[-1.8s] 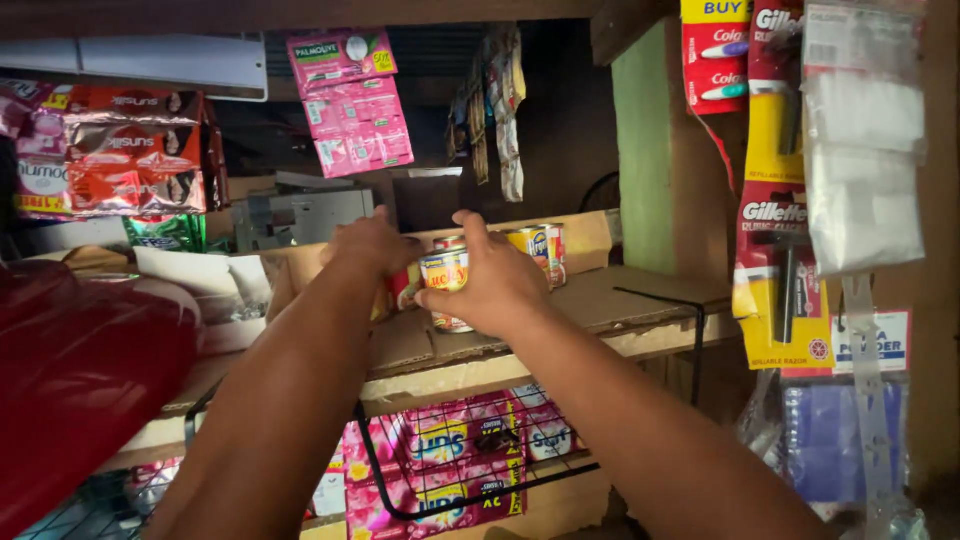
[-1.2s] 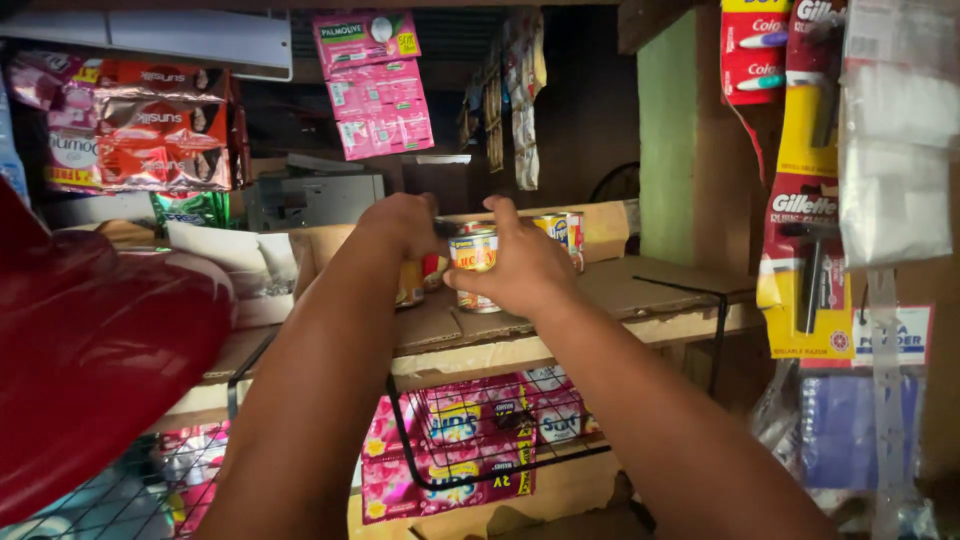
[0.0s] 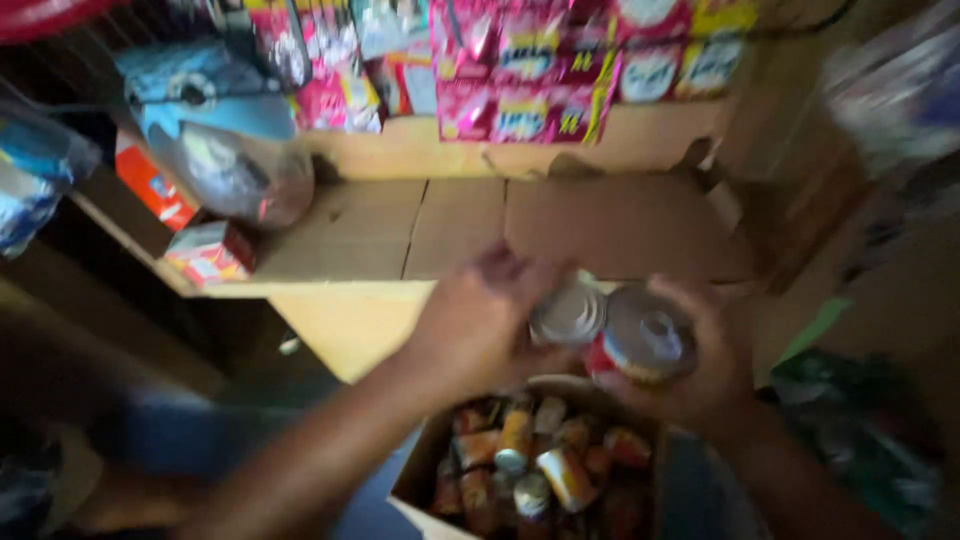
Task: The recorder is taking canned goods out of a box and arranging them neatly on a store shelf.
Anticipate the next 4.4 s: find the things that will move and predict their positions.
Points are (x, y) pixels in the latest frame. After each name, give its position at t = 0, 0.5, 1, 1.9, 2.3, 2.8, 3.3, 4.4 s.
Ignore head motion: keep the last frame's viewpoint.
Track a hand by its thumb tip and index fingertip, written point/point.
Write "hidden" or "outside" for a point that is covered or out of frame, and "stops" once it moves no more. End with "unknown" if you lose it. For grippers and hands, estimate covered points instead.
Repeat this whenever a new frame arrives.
wide Lucky 7 can: (642, 342) (598, 454) (587, 446) hidden hidden hidden hidden hidden
small silver-topped can: (566, 320) (522, 436) (537, 437) hidden hidden hidden hidden hidden
left hand: (576, 356)/(573, 267) (548, 444)/(522, 421) (552, 431)/(540, 428) (644, 313)/(651, 290) outside outside outside outside
right hand: (611, 382)/(659, 289) (593, 479)/(602, 418) (594, 483)/(603, 422) (635, 329)/(636, 312) outside outside outside outside

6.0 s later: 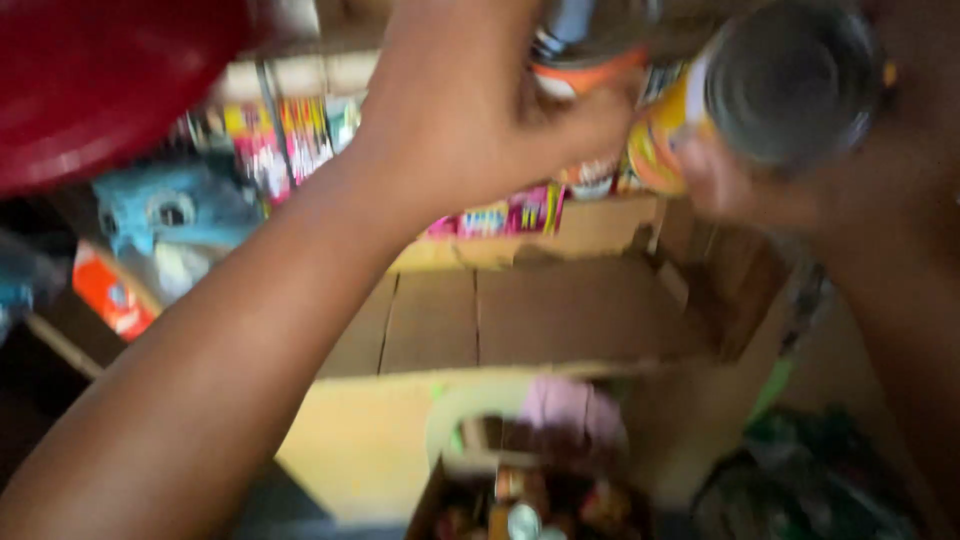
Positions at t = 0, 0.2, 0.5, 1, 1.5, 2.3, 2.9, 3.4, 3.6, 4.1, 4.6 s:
orange-label can: hidden (569, 299) (515, 447) (464, 533) (491, 513) (528, 539) stops
yellow Argentina can: hidden hidden (575, 478) (514, 504) hidden hidden hidden hidden hidden hidden hidden

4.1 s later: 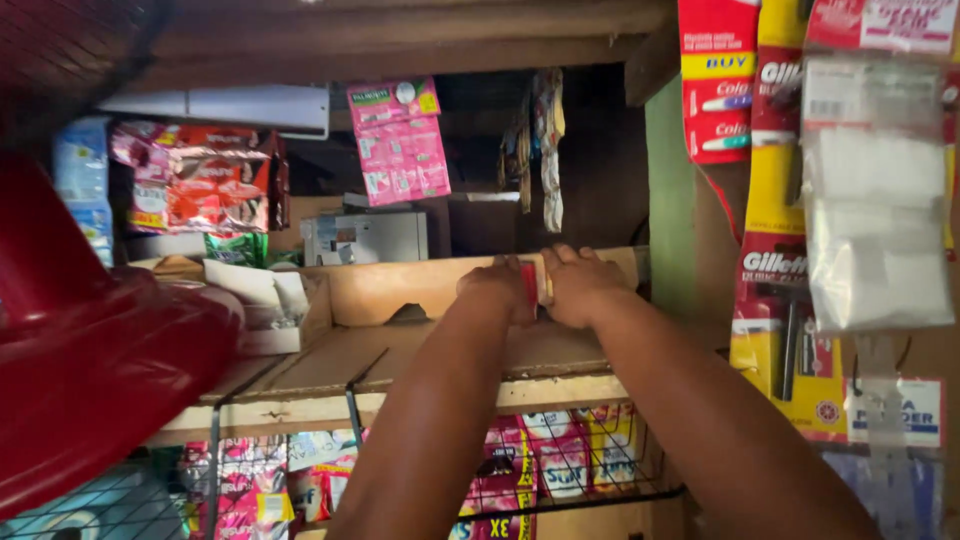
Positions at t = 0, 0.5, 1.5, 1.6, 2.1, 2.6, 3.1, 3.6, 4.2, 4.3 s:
small red carne norte can: (528, 288) (518, 287) (512, 306) (507, 325) outside outside outside outside outside outside
small red carne norte can: (549, 282) (549, 284) (562, 291) (577, 306) outside outside outside outside outside outside
left hand: (530, 326)/(512, 260) (522, 295)/(510, 254) (534, 290)/(501, 246) (530, 296)/(499, 252) outside outside outside outside outside outside
right hand: (553, 310)/(548, 251) (555, 293)/(562, 251) (550, 293)/(563, 257) (558, 305)/(577, 266) outside outside outside outside outside outside

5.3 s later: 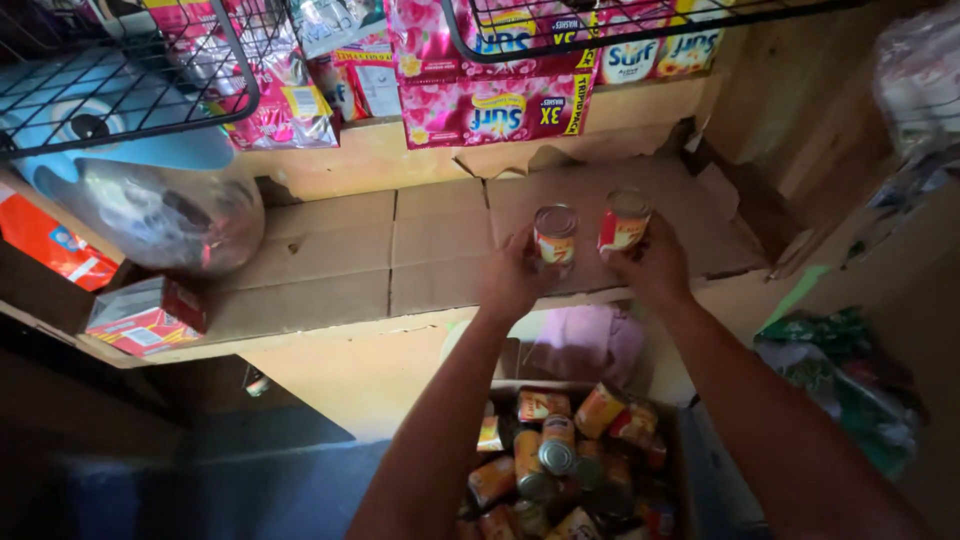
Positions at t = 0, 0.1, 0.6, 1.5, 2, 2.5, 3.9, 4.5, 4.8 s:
orange-label can: (557, 444) (557, 444) (557, 444) (557, 444) hidden hidden (574, 421) (548, 436) (590, 418)
small red carne norte can: (555, 237) (557, 234) (548, 235) (616, 196) (644, 154) (642, 160) hidden hidden hidden
small red carne norte can: (624, 222) (634, 204) (560, 176) (681, 190) (680, 140) (673, 141) hidden hidden hidden
left hand: (565, 267)/(544, 231) (566, 265)/(543, 229) (561, 258)/(535, 228) (623, 220)/(597, 204) (657, 176)/(622, 168) (654, 183)/(618, 157) (583, 426)/(578, 392) (541, 443)/(526, 427) (573, 425)/(562, 409)
right hand: (604, 250)/(627, 215) (607, 230)/(628, 199) (546, 217)/(562, 173) (663, 218)/(695, 185) (657, 209)/(663, 186) (651, 202)/(654, 185) (625, 403)/(622, 373) (613, 410)/(627, 380) (603, 418)/(608, 398)

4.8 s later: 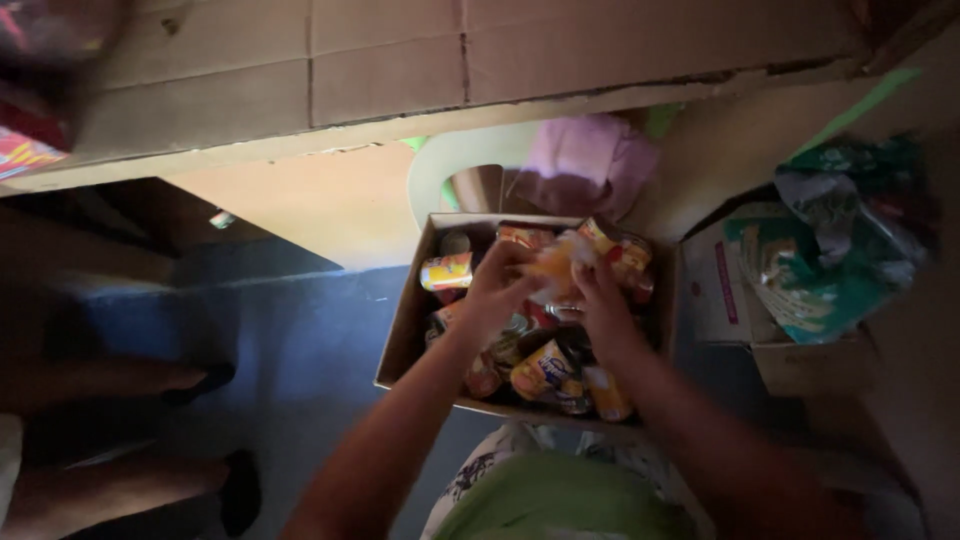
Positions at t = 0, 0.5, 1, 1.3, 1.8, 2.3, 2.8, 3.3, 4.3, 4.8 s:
wide Lucky 7 can: (630, 261) (630, 261) (630, 261) (630, 261) (617, 252) (619, 250) (569, 258) (573, 257) stops
orange-label can: (558, 267) (613, 301) (602, 316) (603, 321) (586, 330) stops
small red Lucky 7 can: (523, 239) (531, 243) (534, 251) (515, 235) (459, 268) (488, 272) (525, 292) (559, 276) (783, 17) outside
small red Lucky 7 can: (480, 374) (480, 374) (480, 374) (480, 374) (480, 374) (480, 374) (480, 374) (464, 373) (694, 21) outside
left hand: (537, 277)/(527, 258) (529, 250)/(521, 209) (534, 271)/(518, 232) (527, 248)/(502, 209) (460, 266)/(432, 241) (495, 269)/(464, 239) (531, 287)/(514, 254) (485, 356)/(474, 319) (643, 50)/(637, 14) outside
right hand: (571, 269)/(581, 246) (599, 320)/(637, 266) (593, 347)/(625, 287) (614, 302)/(624, 269) (597, 258)/(639, 227) (601, 267)/(662, 207) (542, 325)/(540, 268) (547, 292)/(557, 259) (715, 63)/(758, 25) outside

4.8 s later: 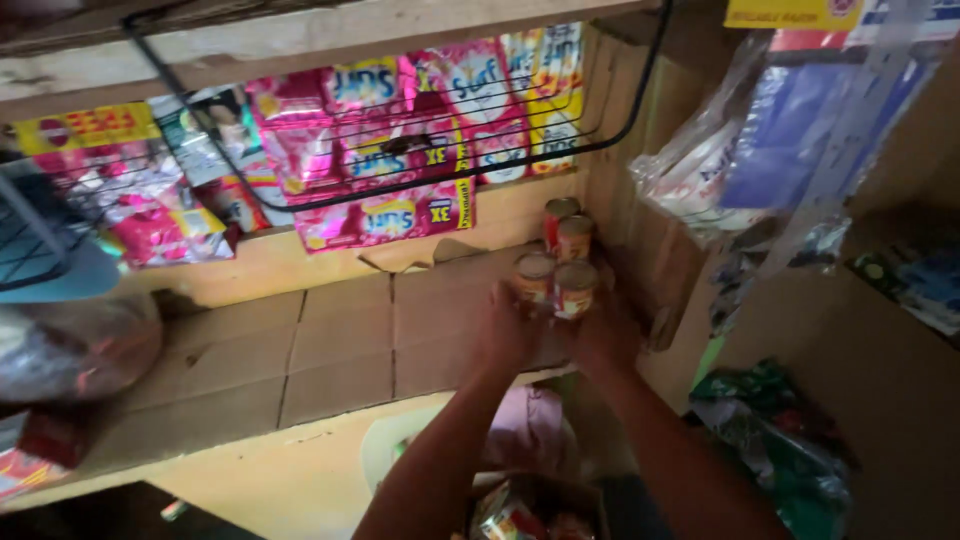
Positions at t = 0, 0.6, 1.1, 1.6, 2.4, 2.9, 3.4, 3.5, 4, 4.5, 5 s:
orange-label can: outside outside outside outside outside outside outside outside outside (553, 422) (538, 309)
yellow Argentina can: outside outside outside outside outside outside outside outside outside (489, 417) (505, 297)
small red Lucky 7 can: (573, 291) (577, 259) (573, 264) (545, 230) (570, 178) (563, 204) stops
small red Lucky 7 can: (534, 280) (537, 224) (541, 236) stops
left hand: (534, 307)/(514, 296) (543, 249)/(519, 232) (550, 280)/(543, 259) (554, 256)/(533, 242) (567, 206)/(543, 191) (490, 392)/(492, 383) outside outside outside (491, 452)/(471, 400) (515, 311)/(487, 280)
right hand: (551, 318)/(589, 272) (559, 301)/(604, 247) (566, 306)/(597, 266) (563, 300)/(579, 275) (620, 224)/(632, 199) (570, 323)/(576, 302) outside/(522, 504) outside/(528, 504) outside/(535, 537) (549, 448)/(573, 394) (529, 325)/(556, 281)

